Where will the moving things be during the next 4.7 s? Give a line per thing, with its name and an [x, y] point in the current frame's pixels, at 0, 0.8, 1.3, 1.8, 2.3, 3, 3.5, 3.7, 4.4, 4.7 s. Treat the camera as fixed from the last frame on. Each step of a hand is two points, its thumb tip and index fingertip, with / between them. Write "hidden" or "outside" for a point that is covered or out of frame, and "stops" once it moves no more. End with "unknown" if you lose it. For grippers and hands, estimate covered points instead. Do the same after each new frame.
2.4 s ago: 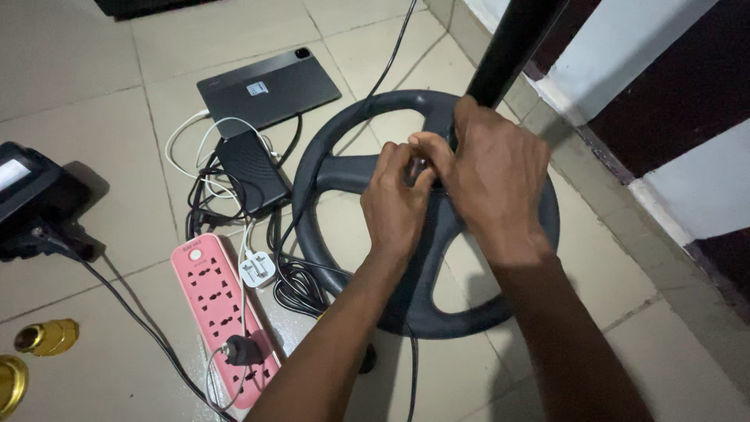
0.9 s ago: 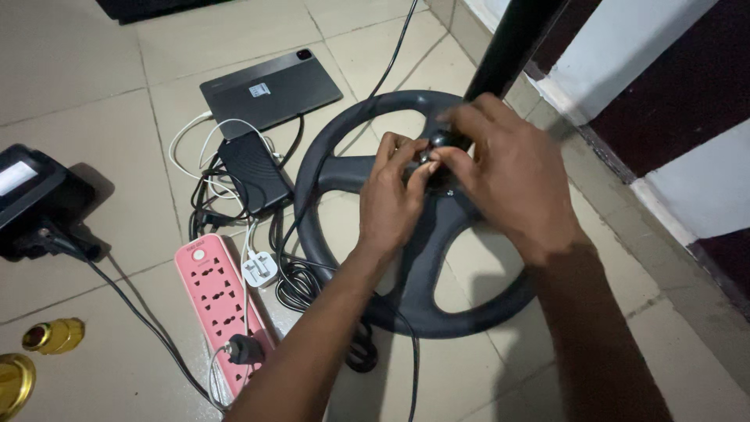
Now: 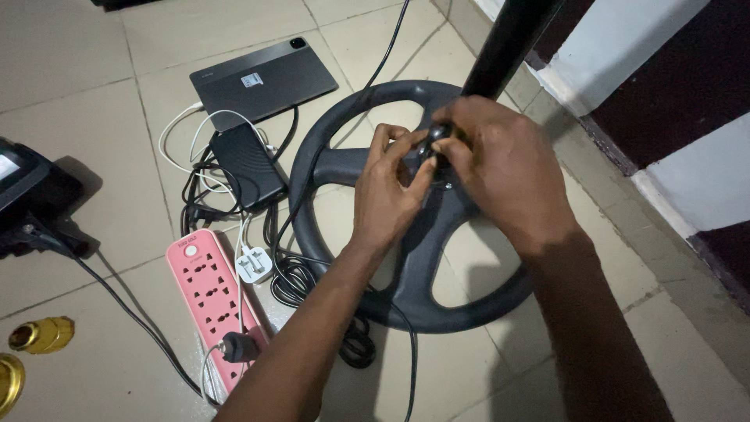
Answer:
black-handled screwdriver: [437, 140] [426, 153] [434, 136] [436, 142] [436, 138] [430, 137] [433, 139] [434, 145] [430, 152] [435, 143]
right hand: [443, 141]/[445, 129] [417, 139]/[457, 127] [431, 137]/[446, 124] [433, 150]/[438, 127] [416, 151]/[442, 118] [431, 148]/[439, 122] [420, 153]/[434, 120] [426, 142]/[451, 128] [423, 141]/[455, 136] [422, 144]/[462, 137]

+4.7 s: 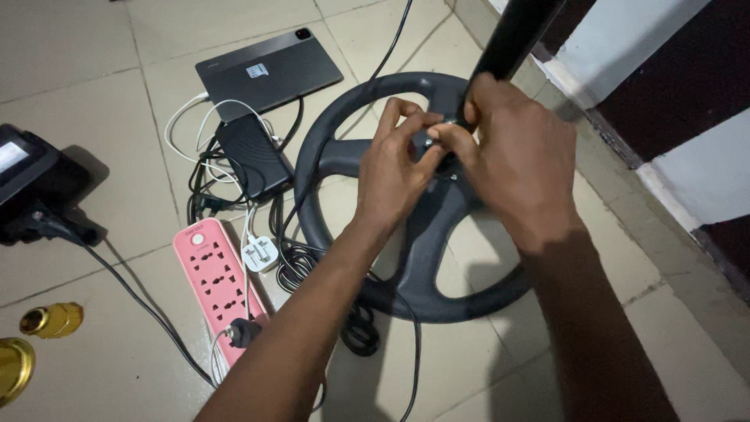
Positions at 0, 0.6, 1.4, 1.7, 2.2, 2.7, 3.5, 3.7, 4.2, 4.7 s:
black fan stand with round wheel-shaped base and pole: [434, 179] [434, 179] [434, 179] [434, 179] [434, 179] [434, 179] [441, 165] stops
black-handled screwdriver: [448, 131] [447, 145] [451, 126] [448, 126] [425, 105] [403, 134] [396, 140] [394, 138] [389, 149] [387, 169]
left hand: [444, 150]/[436, 120] [438, 154]/[440, 120] [451, 149]/[447, 123] [451, 151]/[449, 118] [432, 108]/[427, 103] [399, 137]/[402, 140] [393, 136]/[390, 130] [391, 137]/[388, 133] [386, 148]/[384, 146] [385, 172]/[383, 167]
right hand: [435, 132]/[476, 125] [445, 122]/[484, 125] [451, 126]/[468, 117] [444, 119]/[464, 115] [506, 111]/[528, 103] [437, 192]/[506, 163] [402, 223]/[460, 182] [410, 228]/[461, 178] [431, 236]/[470, 172] [441, 240]/[469, 166]

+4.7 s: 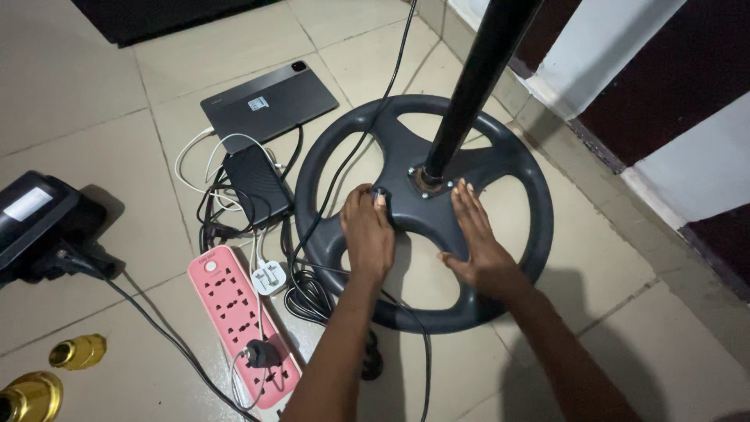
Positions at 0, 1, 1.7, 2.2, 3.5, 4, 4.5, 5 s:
black-handled screwdriver: [380, 196] [385, 189] [386, 198] [391, 206] [384, 168] [381, 159] [382, 160] [372, 181]
left hand: [378, 199]/[376, 194] [387, 192]/[376, 187] [391, 201]/[377, 199] [395, 209]/[381, 208] [386, 170]/[377, 172] [378, 156]/[377, 154] [381, 158]/[375, 159] [375, 181]/[367, 183]
right hand: [436, 261]/[456, 190] [432, 245]/[476, 204] [442, 235]/[478, 193] [449, 236]/[474, 181] [435, 236]/[453, 183] [375, 240]/[453, 198] [391, 247]/[458, 190] [418, 262]/[460, 182]

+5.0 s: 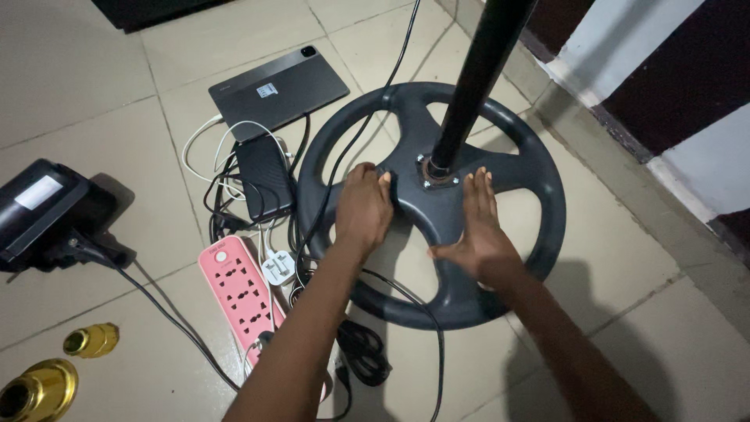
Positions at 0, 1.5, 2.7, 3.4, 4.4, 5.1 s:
black-handled screwdriver: [382, 175] [396, 207] [471, 151] [468, 143] [466, 148] [464, 148]
left hand: [385, 175]/[377, 177] [403, 211]/[391, 216] [415, 200]/[414, 188] [425, 208]/[420, 197] [426, 200]/[422, 197] [451, 193]/[437, 176]
right hand: [430, 259]/[474, 176] [466, 253]/[463, 165] [488, 133]/[496, 120] [480, 127]/[489, 113] [472, 135]/[484, 123] [450, 152]/[478, 136]

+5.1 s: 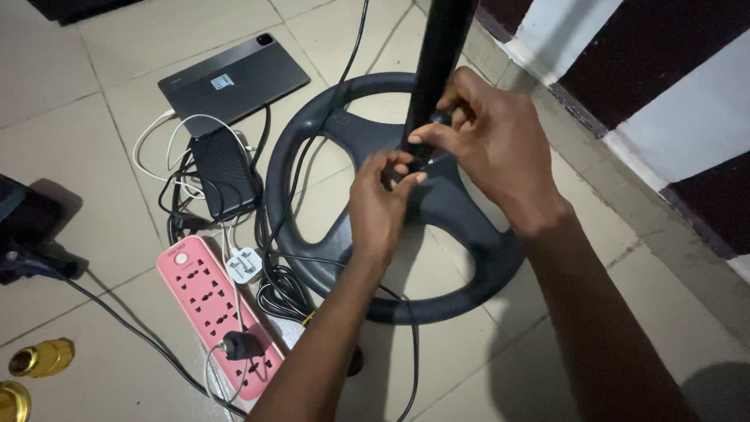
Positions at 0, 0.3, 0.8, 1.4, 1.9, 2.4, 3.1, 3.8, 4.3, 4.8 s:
black-handled screwdriver: [431, 132] [434, 135] [433, 135] [432, 131] [411, 154] [416, 153] [412, 156] [410, 159] [419, 150] [419, 148]
left hand: [422, 180]/[407, 164] [434, 163]/[418, 146] [430, 164]/[416, 145] [420, 155]/[418, 134] [432, 163]/[423, 141] [438, 165]/[415, 144] [433, 163]/[410, 134] [433, 166]/[405, 145] [426, 172]/[420, 145] [421, 166]/[407, 146]
right hand: [417, 137]/[445, 119] [424, 147]/[447, 128] [434, 138]/[447, 128] [440, 136]/[442, 116] [424, 142]/[459, 136] [415, 131]/[455, 136] [411, 136]/[453, 137] [405, 131]/[438, 128] [419, 149]/[435, 135] [419, 162]/[412, 135]

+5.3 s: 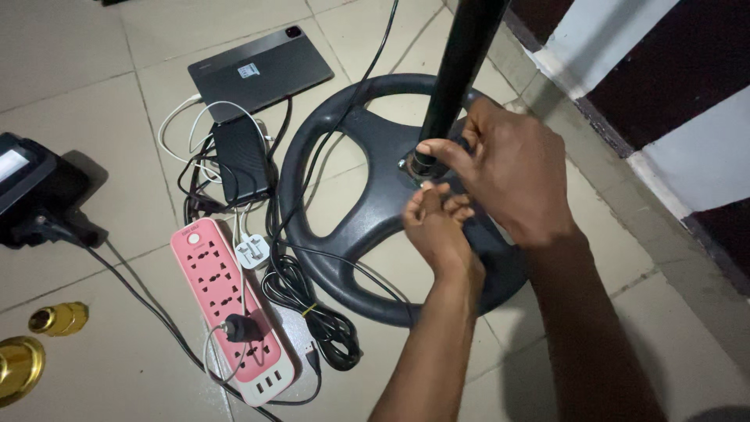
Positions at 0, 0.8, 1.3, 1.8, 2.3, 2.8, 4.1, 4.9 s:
black-handled screwdriver: [448, 161] [453, 154] [455, 154] [453, 153] [441, 156] [446, 153] [457, 153] [451, 137]
left hand: [426, 182]/[432, 186] [429, 169]/[444, 162] [438, 177]/[451, 159] [435, 174]/[454, 161] [421, 168]/[438, 158] [430, 169]/[447, 162] [432, 171]/[448, 172] [396, 207]/[402, 200]
right hand: [421, 147]/[470, 152] [449, 165]/[478, 149] [438, 163]/[479, 154] [448, 156]/[466, 149] [453, 162]/[441, 142] [438, 168]/[476, 163] [454, 161]/[467, 149] [452, 137]/[454, 118]

